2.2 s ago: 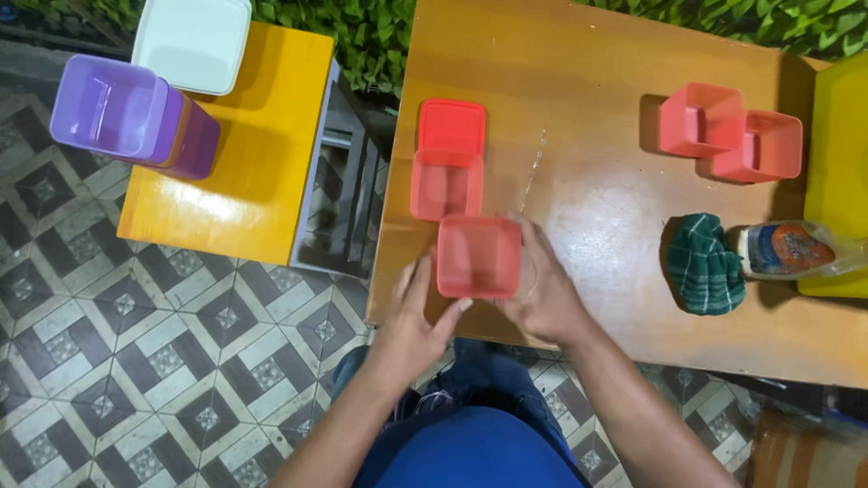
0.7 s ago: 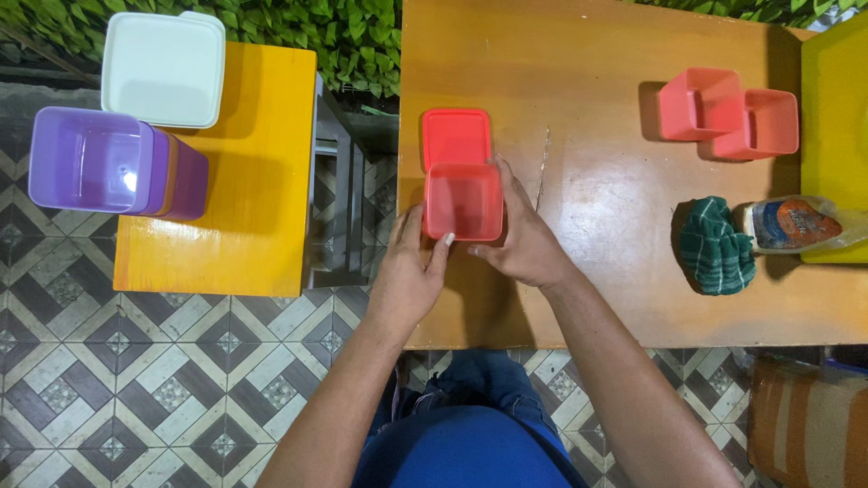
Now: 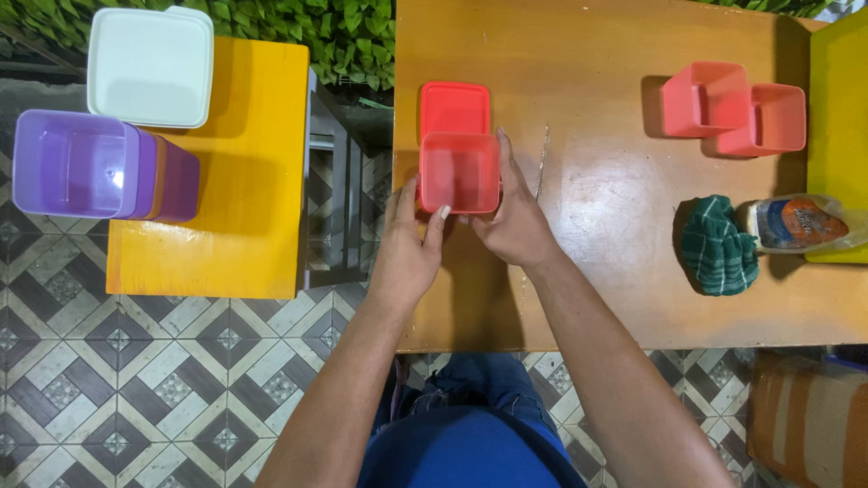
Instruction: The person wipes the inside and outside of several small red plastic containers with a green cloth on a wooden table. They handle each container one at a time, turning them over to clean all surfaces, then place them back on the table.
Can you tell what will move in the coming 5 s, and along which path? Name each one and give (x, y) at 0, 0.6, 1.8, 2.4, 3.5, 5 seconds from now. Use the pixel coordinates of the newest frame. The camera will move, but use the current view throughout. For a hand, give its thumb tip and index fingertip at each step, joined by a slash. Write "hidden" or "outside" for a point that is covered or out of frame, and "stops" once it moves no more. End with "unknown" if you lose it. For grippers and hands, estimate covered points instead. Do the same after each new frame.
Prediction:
red square plastic container: (705, 99) (705, 99) (705, 99) (705, 99) (705, 99) (621, 219)
green plaid cloth: (717, 245) (717, 245) (717, 245) (717, 245) (702, 240) (693, 236)
left hand: (442, 209)/(412, 174) (436, 287)/(404, 245) (524, 299)/(502, 253) (537, 296)/(522, 249) (599, 233)/(580, 190) (584, 265)/(582, 247)
right hand: (458, 218)/(508, 128) (480, 252)/(512, 206) (594, 290)/(631, 249) (603, 296)/(637, 256) (652, 228)/(677, 215) (631, 258)/(627, 249)

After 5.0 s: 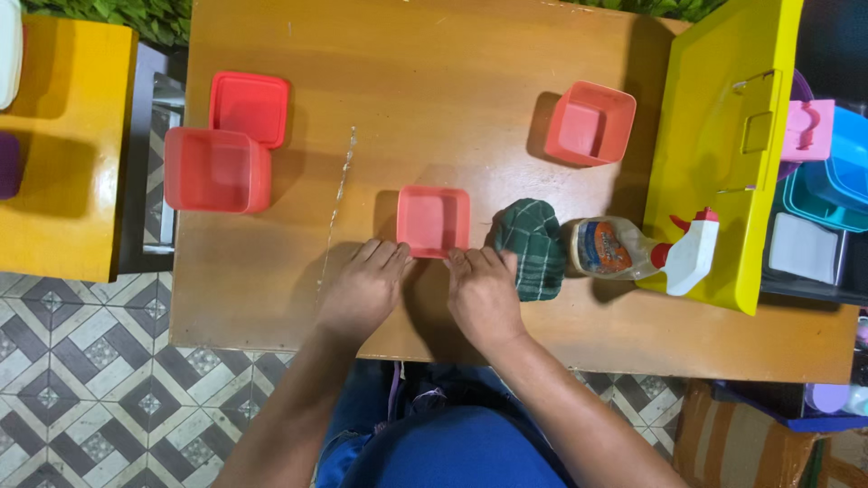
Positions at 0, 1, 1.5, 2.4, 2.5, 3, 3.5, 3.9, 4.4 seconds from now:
left hand: (406, 269)/(407, 250) (398, 299)/(366, 253) (397, 295)/(368, 246) (401, 296)/(370, 248) (399, 297)/(371, 251) (403, 296)/(374, 250) (407, 299)/(375, 252) stops
right hand: (449, 264)/(450, 254) (460, 314)/(479, 268) (460, 307)/(484, 263) (455, 307)/(481, 262) (456, 309)/(480, 266) (459, 310)/(484, 267) (463, 312)/(488, 270) (469, 315)/(488, 280) (617, 236)/(683, 218)

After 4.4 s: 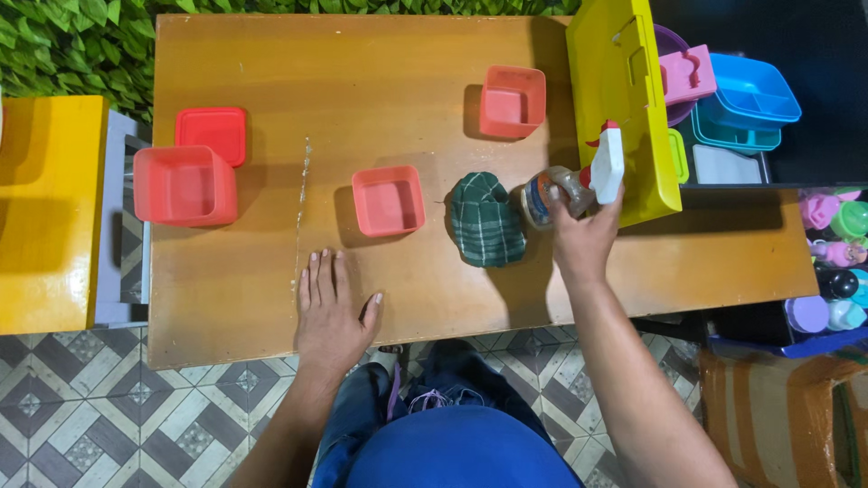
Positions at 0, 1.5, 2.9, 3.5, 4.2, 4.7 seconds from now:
green plaid cloth: (487, 220) (487, 220) (487, 220) (487, 220) (403, 299) (464, 269)
spray bottle with white trigger head: (568, 190) (467, 277) (561, 202) stops
left hand: (377, 296)/(336, 253) (376, 297)/(342, 253) (375, 297)/(336, 253) (378, 297)/(347, 253) (379, 298)/(347, 248) (395, 250)/(349, 176)
right hand: (554, 191)/(605, 164) (426, 230)/(429, 231) (570, 179)/(597, 155) (467, 258)/(492, 219) (395, 318)/(404, 281) (460, 276)/(471, 244)

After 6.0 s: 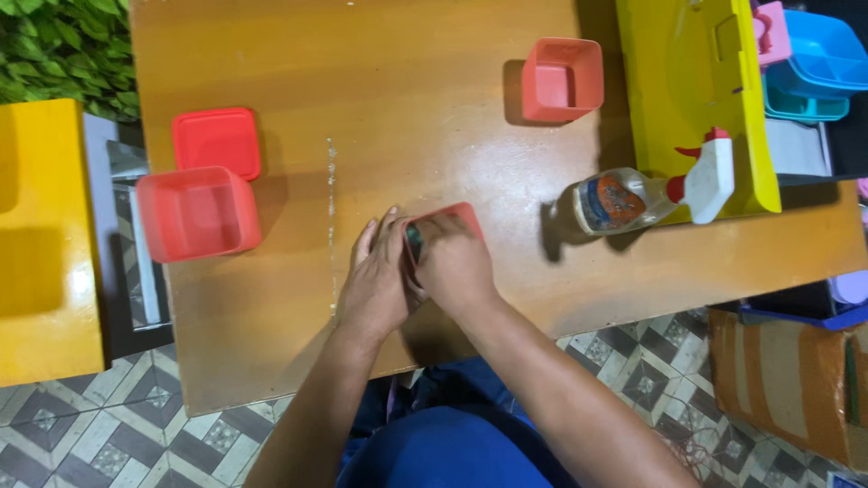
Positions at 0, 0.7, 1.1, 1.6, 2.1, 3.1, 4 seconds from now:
green plaid cloth: (418, 240) (430, 253) (421, 233) (427, 247) (433, 262) (424, 244) (434, 215)
right hand: (422, 249)/(416, 231) (437, 278)/(431, 238) (426, 245)/(431, 237) (443, 264)/(447, 259) (422, 258)/(434, 250) (425, 257)/(424, 232) (448, 244)/(436, 208)

